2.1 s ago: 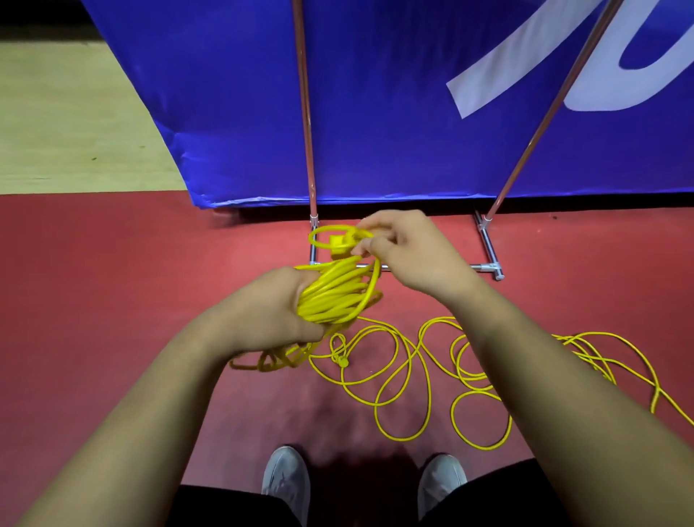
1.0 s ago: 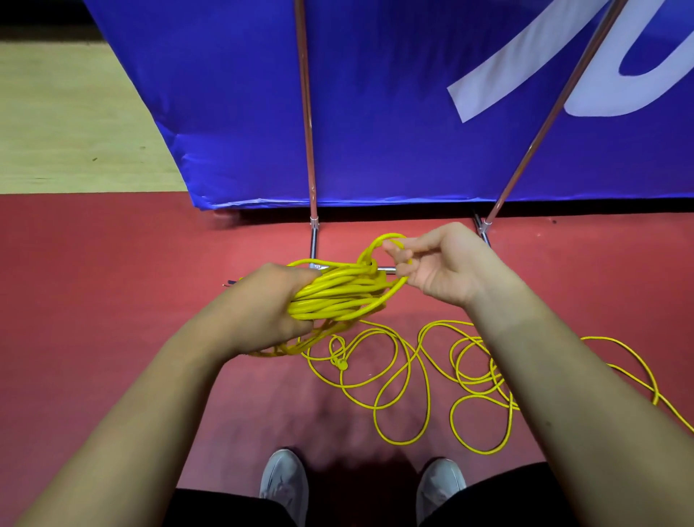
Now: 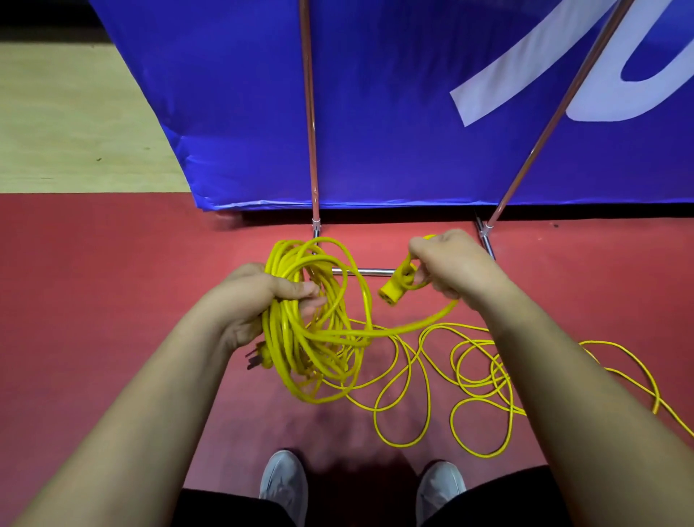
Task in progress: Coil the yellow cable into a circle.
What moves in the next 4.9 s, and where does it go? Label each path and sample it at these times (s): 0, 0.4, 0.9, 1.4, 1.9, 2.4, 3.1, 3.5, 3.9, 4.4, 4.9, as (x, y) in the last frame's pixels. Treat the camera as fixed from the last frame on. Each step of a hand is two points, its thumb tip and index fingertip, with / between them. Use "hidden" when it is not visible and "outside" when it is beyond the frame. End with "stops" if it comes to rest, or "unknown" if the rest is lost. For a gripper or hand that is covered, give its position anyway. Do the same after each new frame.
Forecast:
yellow extension cable: (306, 326) (314, 310) (308, 273) (302, 291) (329, 341) (316, 312) (312, 309) (313, 306) (320, 315) (321, 353) (309, 311)
left hand: (313, 293)/(315, 292) (350, 273)/(344, 283) (318, 248)/(310, 261) (321, 247)/(310, 258) (329, 248)/(349, 276) (342, 265)/(333, 285) (331, 267)/(322, 281) (328, 271)/(328, 276) (345, 293)/(337, 296) (349, 315)/(354, 316) (328, 285)/(331, 285)
right hand: (414, 249)/(417, 270) (366, 289)/(377, 302) (383, 242)/(380, 283) (400, 225)/(390, 231) (372, 257)/(371, 268) (361, 267)/(357, 280) (351, 257)/(367, 284) (378, 231)/(374, 245) (407, 221)/(401, 229) (397, 217)/(391, 227) (387, 252)/(373, 237)

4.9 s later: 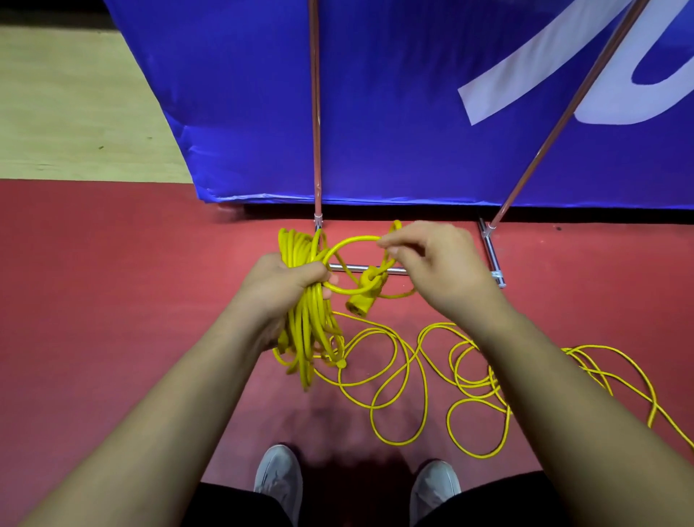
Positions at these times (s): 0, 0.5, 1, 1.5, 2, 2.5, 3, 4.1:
yellow extension cable: (310, 306) (313, 318) (308, 312) (322, 305) (289, 290) (292, 262) (288, 270) (304, 325)
left hand: (330, 280)/(333, 281) (346, 308)/(334, 304) (321, 276)/(322, 279) (315, 219)/(336, 249) (324, 255)/(306, 262) (301, 241)/(287, 248) (281, 213)/(270, 223) (326, 294)/(307, 302)
right hand: (391, 249)/(377, 233) (382, 243)/(390, 257) (421, 208)/(425, 222) (409, 265)/(413, 275) (382, 231)/(391, 243) (412, 294)/(418, 284) (351, 322)/(356, 333) (387, 247)/(381, 251)

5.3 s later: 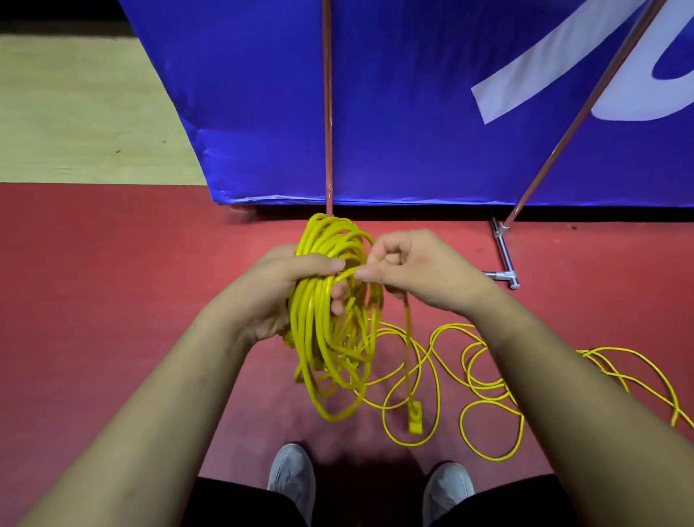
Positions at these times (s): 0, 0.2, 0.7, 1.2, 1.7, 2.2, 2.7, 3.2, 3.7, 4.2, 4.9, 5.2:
yellow extension cable: (330, 313) (327, 303) (310, 309) (309, 300) (325, 328) (356, 321) (328, 306) (358, 312) (337, 297) (326, 298) (308, 328) (319, 343)
left hand: (350, 270)/(351, 281) (328, 244)/(331, 250) (324, 274)/(347, 279) (338, 263)/(318, 270) (334, 346)/(327, 340) (344, 306)/(333, 280) (318, 305)/(315, 289) (338, 325)/(361, 299) (336, 264)/(331, 253) (335, 276)/(324, 263) (314, 285)/(303, 199) (329, 298)/(360, 270)
right hand: (356, 275)/(370, 277) (393, 329)/(402, 334) (352, 264)/(345, 268) (395, 286)/(400, 297) (352, 334)/(332, 253) (377, 285)/(388, 272) (418, 278)/(418, 275) (378, 233)/(354, 267) (363, 281)/(353, 275) (332, 293)/(336, 304) (325, 295)/(312, 307) (359, 255)/(345, 269)

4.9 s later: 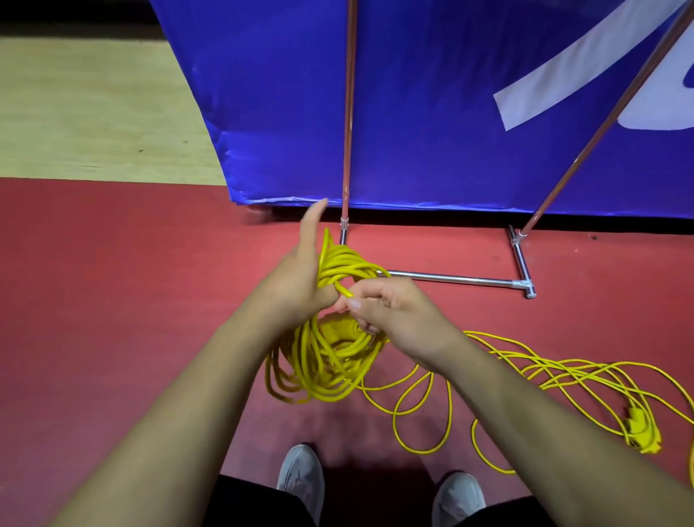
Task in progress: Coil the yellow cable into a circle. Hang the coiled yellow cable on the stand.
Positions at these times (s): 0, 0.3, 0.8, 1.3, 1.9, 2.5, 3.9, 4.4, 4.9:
yellow extension cable: (330, 331) (337, 346) (344, 347) (335, 321) (360, 319) (384, 301) outside outside outside
left hand: (336, 288)/(328, 203) (350, 302)/(382, 275) (356, 311)/(392, 281) (342, 284)/(365, 258) (377, 299)/(400, 267) (366, 285)/(366, 268) outside outside outside
right hand: (348, 299)/(335, 310) (383, 261)/(369, 274) (399, 245)/(381, 254) (427, 239)/(411, 252) (389, 297)/(378, 241) (423, 274)/(425, 245) outside outside outside

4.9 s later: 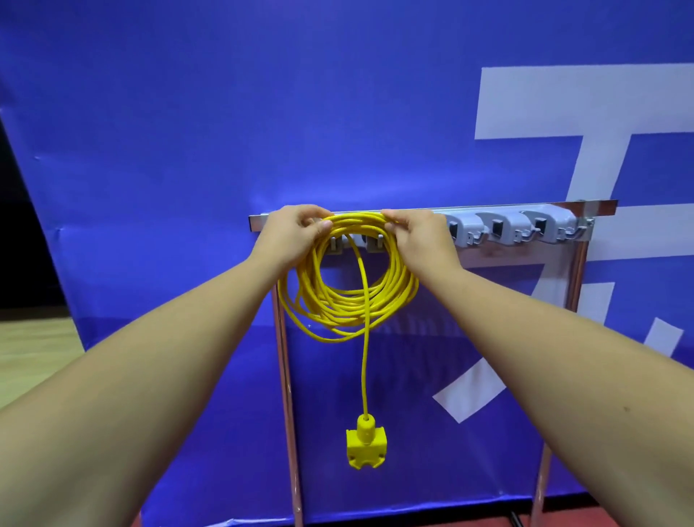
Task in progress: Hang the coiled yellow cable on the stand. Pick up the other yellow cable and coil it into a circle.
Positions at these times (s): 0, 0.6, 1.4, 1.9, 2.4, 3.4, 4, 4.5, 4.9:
yellow extension cable: (356, 283) (353, 296) (348, 294) outside stops
left hand: (330, 218)/(331, 214) (319, 220)/(314, 232) (312, 248)/(306, 228) (327, 429)/(317, 412) outside outside outside outside outside
right hand: (391, 221)/(386, 210) (396, 230)/(386, 213) (397, 256)/(391, 217) (455, 448)/(464, 408) outside outside outside outside outside

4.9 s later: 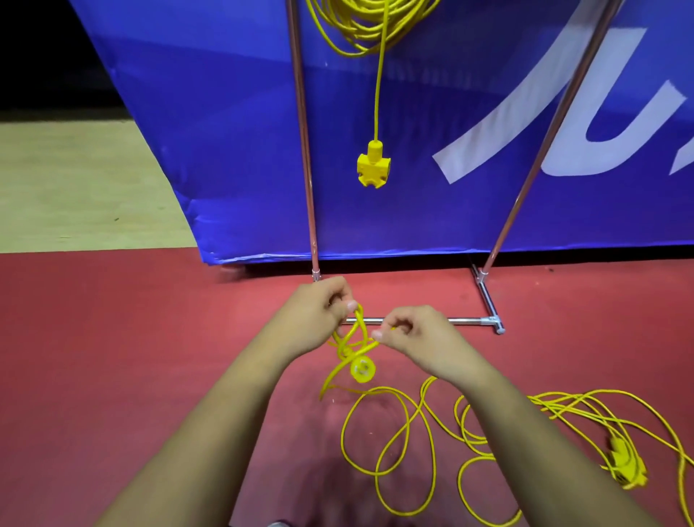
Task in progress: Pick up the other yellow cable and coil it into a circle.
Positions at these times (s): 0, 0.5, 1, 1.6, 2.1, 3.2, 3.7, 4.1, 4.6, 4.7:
yellow extension cable: (450, 418) (432, 419) (427, 415) (435, 410) (437, 407) (447, 457) (440, 475) (426, 472) (402, 472) (409, 470)
left hand: (349, 303)/(346, 310) (324, 268)/(333, 280) (325, 271)/(326, 280) (357, 301)/(367, 294) (330, 289)/(343, 279) (314, 318)/(306, 339) (246, 287)/(240, 307) (292, 291)/(298, 312) (343, 322)/(337, 343) (325, 294)/(325, 320)
right hand: (371, 334)/(385, 342) (382, 298)/(365, 298) (388, 303)/(365, 290) (394, 293)/(397, 283) (383, 308)/(383, 291) (409, 293)/(408, 291) (427, 318)/(427, 325) (397, 343)/(403, 352) (359, 312)/(363, 326) (371, 313)/(373, 320)

